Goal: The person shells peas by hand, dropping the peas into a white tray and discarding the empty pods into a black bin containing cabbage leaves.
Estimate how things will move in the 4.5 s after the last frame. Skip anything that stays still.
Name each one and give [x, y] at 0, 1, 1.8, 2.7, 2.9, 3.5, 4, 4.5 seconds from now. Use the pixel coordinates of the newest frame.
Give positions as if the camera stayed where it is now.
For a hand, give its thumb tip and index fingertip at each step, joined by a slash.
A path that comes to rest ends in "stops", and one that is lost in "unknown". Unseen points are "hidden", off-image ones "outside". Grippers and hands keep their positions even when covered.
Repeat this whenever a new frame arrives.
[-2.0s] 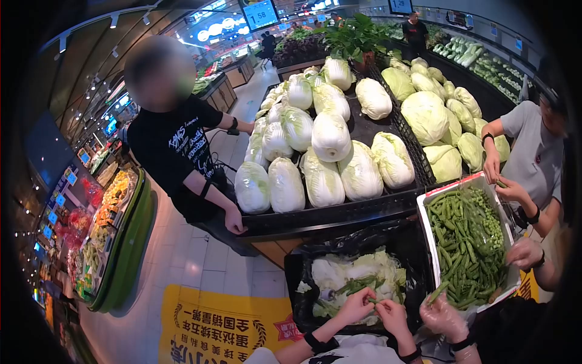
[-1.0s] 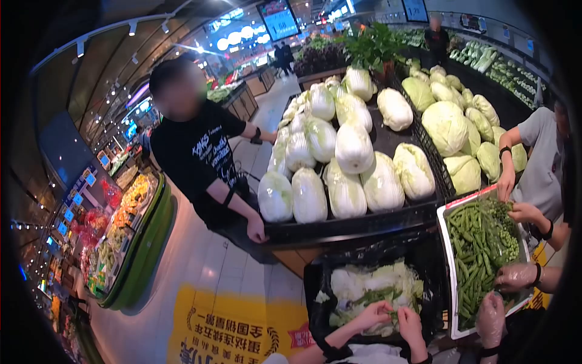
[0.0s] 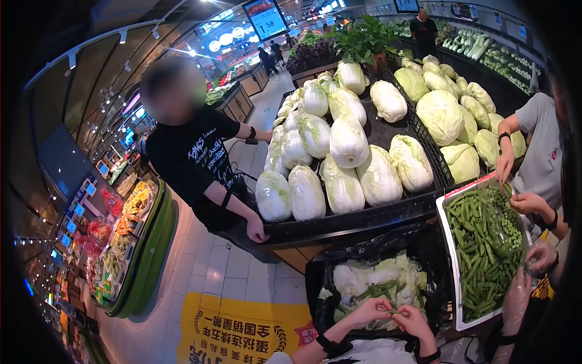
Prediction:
left hand: [390, 315]/[390, 310] [388, 315]/[391, 311] [393, 312]/[395, 309] [394, 311]/[396, 310] [395, 311]/[397, 310] [396, 310]/[401, 307] stops
right hand: [394, 317]/[396, 316] [393, 316]/[395, 316] [395, 311]/[395, 313] [399, 313]/[399, 313] [399, 313]/[399, 312] [402, 310]/[404, 309] stops

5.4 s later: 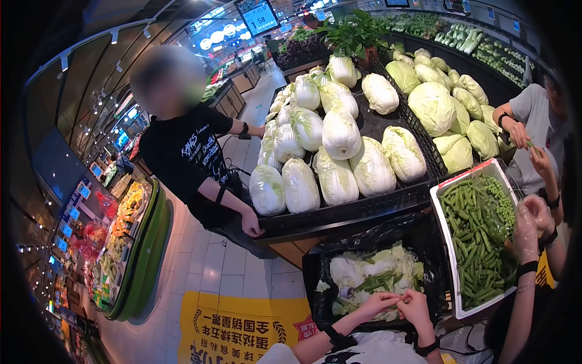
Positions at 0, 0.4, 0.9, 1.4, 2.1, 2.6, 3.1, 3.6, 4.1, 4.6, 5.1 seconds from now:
green pea pod: [400, 298] [400, 300] [426, 282] hidden hidden hidden hidden hidden hidden hidden hidden
green pea pod: hidden hidden hidden hidden hidden hidden hidden hidden [448, 241] [401, 281] [401, 291]
handful of shelled peas: hidden hidden hidden [381, 279] [419, 270] [445, 262] hidden hidden hidden hidden hidden
left hand: [395, 299]/[401, 298] [392, 301]/[397, 298] [382, 281]/[390, 276] [382, 268]/[393, 260] [405, 268]/[410, 262] [390, 279]/[398, 270] [372, 294]/[377, 283] [364, 294]/[369, 286] [377, 295]/[380, 280] [393, 289]/[394, 282] [395, 296]/[397, 294]
right hand: [401, 302]/[403, 303] [407, 298]/[409, 299] [436, 283]/[437, 285] [413, 293]/[414, 285] [413, 264]/[402, 258] [456, 250]/[448, 244] [509, 179]/[505, 174] [460, 251]/[468, 240] [458, 252]/[458, 248] [406, 285]/[406, 276] [405, 290]/[406, 286]

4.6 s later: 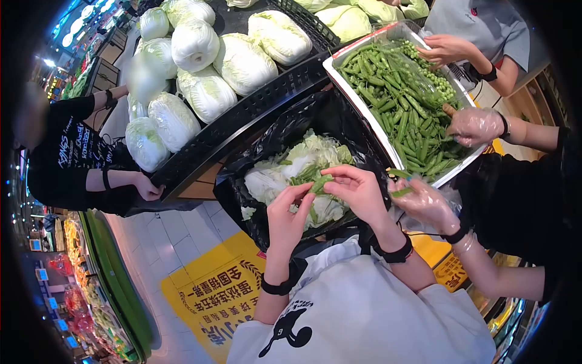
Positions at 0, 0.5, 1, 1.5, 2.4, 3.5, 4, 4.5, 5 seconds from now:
green pea pod: [319, 183] [326, 194] [321, 189] [322, 194] [317, 201] [314, 206] [319, 207] [317, 201] hidden
left hand: [313, 195]/[310, 186] [322, 203]/[323, 198] [315, 198]/[319, 197] [320, 205]/[318, 201] [308, 209]/[313, 198] [313, 210]/[308, 207] [313, 212]/[309, 210] [304, 211]/[306, 200] [275, 211]/[282, 205]
right hand: [328, 186]/[323, 174] [331, 191]/[330, 186] [332, 179]/[321, 180] [323, 179]/[317, 187] [320, 190]/[318, 194] [318, 207]/[316, 207] [326, 208]/[322, 210] [330, 192]/[330, 199] [404, 82]/[398, 79]

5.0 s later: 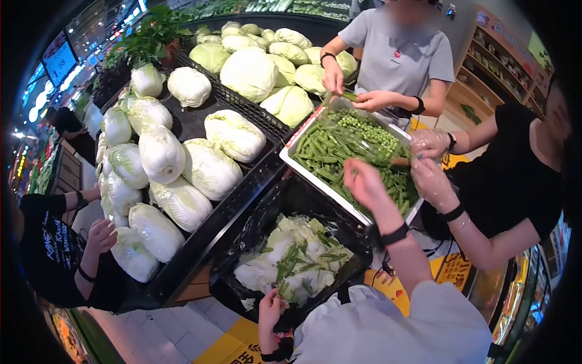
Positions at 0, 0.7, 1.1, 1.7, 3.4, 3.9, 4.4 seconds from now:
left hand: [277, 296]/[281, 290] [281, 295]/[278, 285] [289, 297]/[285, 286] [296, 301]/[293, 290] unknown
right hand: [355, 160]/[349, 159] [353, 181]/[352, 180] [350, 200]/[359, 200] [371, 218]/[380, 216] unknown

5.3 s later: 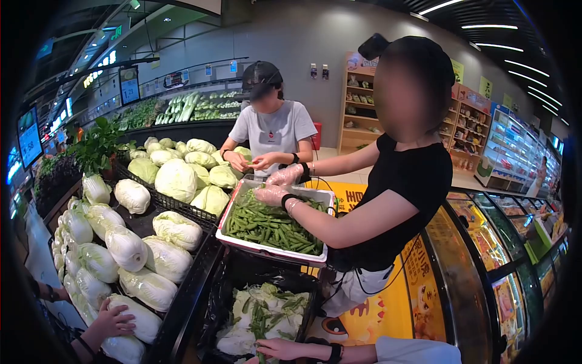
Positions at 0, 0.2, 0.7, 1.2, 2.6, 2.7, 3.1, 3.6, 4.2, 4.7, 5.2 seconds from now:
green pea pod: [261, 356] [264, 353] [257, 344] [255, 345] [255, 330] hidden hidden hidden hidden hidden hidden
green pea pod: hidden hidden hidden hidden hidden hidden hidden hidden [284, 229] [268, 272] [247, 324]
handful of shelled peas: hidden hidden hidden hidden [240, 359] [236, 357] [255, 336] [277, 195] hidden hidden hidden
left hand: [108, 302]/[125, 308] [186, 337]/[201, 336] [260, 343]/[256, 345] [263, 346]/[254, 349] [230, 346]/[240, 339] [224, 346]/[231, 338] [245, 331]/[247, 324] [232, 359]/[229, 354] [227, 362]/[225, 358] [237, 355]/[236, 351] [243, 341]/[233, 330]
right hand: [259, 349]/[257, 348] [261, 344]/[261, 343] [258, 339]/[260, 338] [254, 336]/[257, 339] [259, 327]/[257, 321] [258, 324]/[255, 315] [253, 323]/[246, 324] [280, 183]/[270, 189] [283, 234]/[287, 228] [280, 232]/[286, 228] [247, 329]/[248, 327]

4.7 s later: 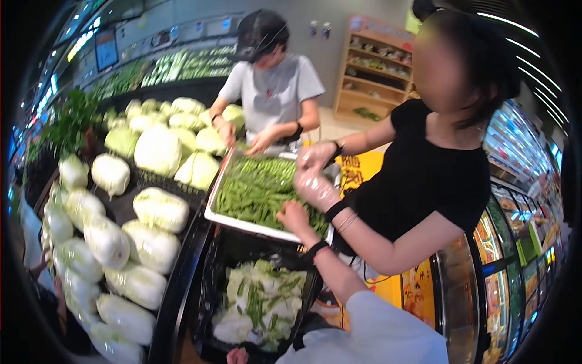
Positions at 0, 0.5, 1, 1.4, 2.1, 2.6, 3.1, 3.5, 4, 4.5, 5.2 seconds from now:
green pea pod: [267, 263] [247, 326] [251, 353] [248, 361] [257, 356] [257, 353] [257, 358] [260, 361] [259, 354] [253, 342] [269, 331]
left hand: [239, 356]/[237, 350] [245, 345]/[232, 333] [245, 355]/[243, 352] [241, 358]/[242, 354] [244, 350]/[246, 351] [243, 350]/[244, 348] [244, 355]/[240, 348] [252, 358]/[248, 350] [252, 353]/[247, 342] [250, 344]/[242, 333] [262, 328]/[265, 318]
right hand: [280, 213]/[286, 208] [249, 333]/[249, 328] [254, 359]/[252, 348] [253, 361]/[256, 362] [257, 351]/[262, 358] [257, 355]/[252, 349] [256, 350]/[261, 359] [259, 358]/[264, 362] [259, 349]/[263, 357] [253, 337]/[256, 344] [266, 329]/[278, 325]

